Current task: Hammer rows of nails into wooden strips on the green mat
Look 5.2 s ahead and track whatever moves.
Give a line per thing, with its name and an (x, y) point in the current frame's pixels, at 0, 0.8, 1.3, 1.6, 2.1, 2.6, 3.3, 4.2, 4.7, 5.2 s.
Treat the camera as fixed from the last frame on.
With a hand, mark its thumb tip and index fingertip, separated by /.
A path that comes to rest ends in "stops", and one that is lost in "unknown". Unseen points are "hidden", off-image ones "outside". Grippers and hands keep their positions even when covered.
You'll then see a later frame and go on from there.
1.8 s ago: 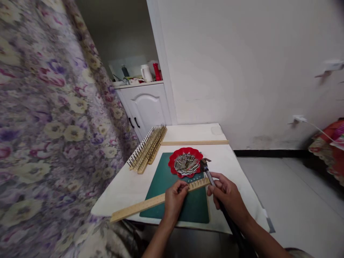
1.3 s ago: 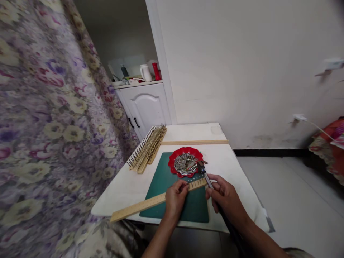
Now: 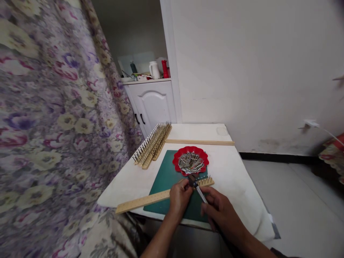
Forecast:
claw hammer with black handle: (208, 206) (210, 206) (221, 200) (236, 189) (232, 186) (226, 182) (223, 181) (220, 185) (219, 187) (216, 190)
left hand: (190, 188)/(192, 190) (190, 188)/(191, 191) (190, 188)/(192, 188) (179, 195)/(182, 188) (185, 192)/(189, 186) (194, 164)/(196, 164) (195, 162)/(195, 164) (183, 172)/(184, 173) (193, 178)/(194, 182) (194, 180)/(196, 182)
right hand: (202, 204)/(198, 193) (203, 203)/(199, 191) (214, 189)/(210, 178) (228, 175)/(225, 166) (225, 171)/(223, 163) (221, 169)/(218, 161) (217, 168)/(215, 162) (213, 171)/(211, 164) (212, 175)/(209, 167) (209, 178)/(207, 170)

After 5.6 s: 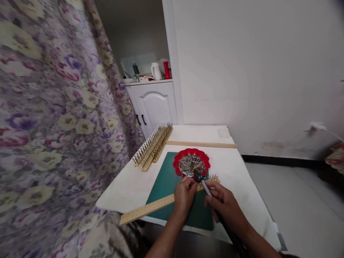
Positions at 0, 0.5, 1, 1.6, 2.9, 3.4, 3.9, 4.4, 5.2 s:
claw hammer with black handle: (213, 201) (214, 203) (217, 201) (228, 192) (227, 192) (228, 197) (225, 198) (221, 203) (217, 207)
left hand: (195, 184)/(196, 187) (195, 184)/(196, 188) (195, 185)/(197, 187) (192, 173)/(194, 174) (193, 162)/(195, 163) (193, 186)/(193, 187) (196, 186)/(197, 188) stops
right hand: (206, 196)/(203, 185) (205, 198)/(202, 186) (209, 192)/(207, 183) (221, 178)/(218, 169) (221, 179)/(217, 170) (220, 182)/(217, 173) (218, 184)/(215, 175) (213, 196)/(210, 186) (209, 204)/(205, 193)

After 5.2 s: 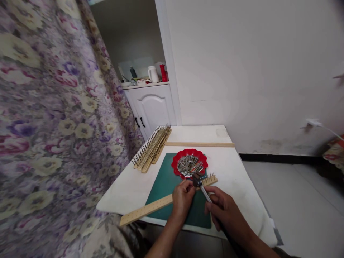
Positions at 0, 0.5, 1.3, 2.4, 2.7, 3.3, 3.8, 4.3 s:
claw hammer with black handle: (212, 206) (213, 204) (225, 192) (223, 191) (222, 192) (221, 196) (220, 197) (217, 198)
left hand: (193, 188)/(196, 188) (194, 187)/(195, 189) (191, 169)/(193, 170) (196, 165)/(196, 166) (193, 164)/(195, 164) (185, 181)/(185, 184) (190, 184)/(191, 186) (191, 185)/(192, 187)
right hand: (205, 203)/(201, 192) (207, 201)/(203, 190) (218, 177)/(215, 170) (216, 178)/(214, 170) (215, 178)/(212, 171) (213, 181)/(211, 173) (211, 184)/(210, 175) (209, 187)/(206, 179)

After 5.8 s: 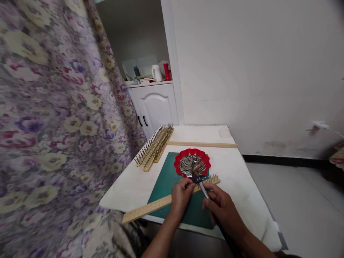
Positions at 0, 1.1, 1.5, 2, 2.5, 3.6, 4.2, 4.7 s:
claw hammer with black handle: (211, 204) (230, 189) (231, 187) (229, 189) (230, 193) (227, 199) (214, 208) (214, 207)
left hand: (193, 184)/(194, 187) (201, 165)/(202, 166) (202, 165)/(202, 166) (203, 164)/(203, 165) (186, 161)/(185, 162) (194, 186)/(195, 187) (193, 187)/(196, 189) (193, 188)/(195, 190)
right hand: (203, 197)/(201, 186) (224, 176)/(221, 168) (224, 174)/(222, 167) (223, 175)/(220, 168) (223, 178)/(220, 169) (219, 184)/(216, 175) (206, 204)/(202, 193) (206, 205)/(202, 194)

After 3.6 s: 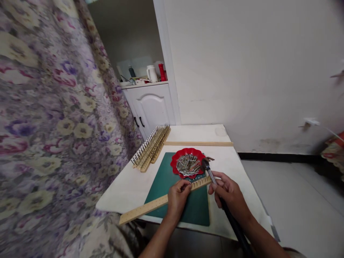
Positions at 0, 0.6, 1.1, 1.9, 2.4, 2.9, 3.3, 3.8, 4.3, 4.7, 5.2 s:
claw hammer with black handle: (220, 196) (209, 205) (208, 205) (225, 192) (227, 188) (227, 185) (226, 185) (225, 184) (224, 186) (224, 186) (223, 190)
left hand: (190, 186)/(191, 187) (189, 187)/(192, 189) (189, 187)/(191, 190) (182, 197)/(184, 188) (182, 191)/(185, 186) (193, 165)/(194, 167) (195, 164)/(195, 166) (196, 161)/(195, 163) (199, 161)/(199, 162) (195, 161)/(196, 161) (182, 163)/(181, 163)
right hand: (213, 182)/(210, 174) (201, 202)/(197, 192) (200, 203)/(197, 193) (218, 178)/(214, 171) (219, 174)/(216, 167) (219, 172)/(217, 165) (218, 172)/(216, 165) (218, 172)/(216, 166) (217, 172)/(214, 166) (217, 172)/(215, 166) (215, 175)/(213, 168)

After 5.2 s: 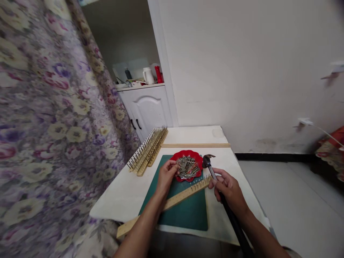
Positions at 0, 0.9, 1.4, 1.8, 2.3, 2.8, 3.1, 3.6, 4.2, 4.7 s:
claw hammer with black handle: (221, 193) (218, 197) (212, 201) (203, 208) (204, 207) (208, 204) (218, 196) (219, 193) (221, 193) (222, 197)
left hand: (179, 166)/(178, 166) (187, 188)/(187, 190) (187, 188)/(188, 190) (186, 189)/(188, 190) (187, 189)/(187, 192) (188, 190)/(189, 190) (183, 182)/(184, 183) (191, 166)/(192, 168) (192, 164)/(193, 165) (175, 179)/(175, 179)
right hand: (213, 179)/(210, 171) (210, 183)/(207, 175) (204, 192)/(201, 183) (195, 204)/(192, 192) (196, 203)/(194, 192) (201, 197)/(199, 187) (210, 185)/(207, 176) (212, 179)/(210, 171) (213, 179)/(210, 170) (213, 182)/(210, 174)

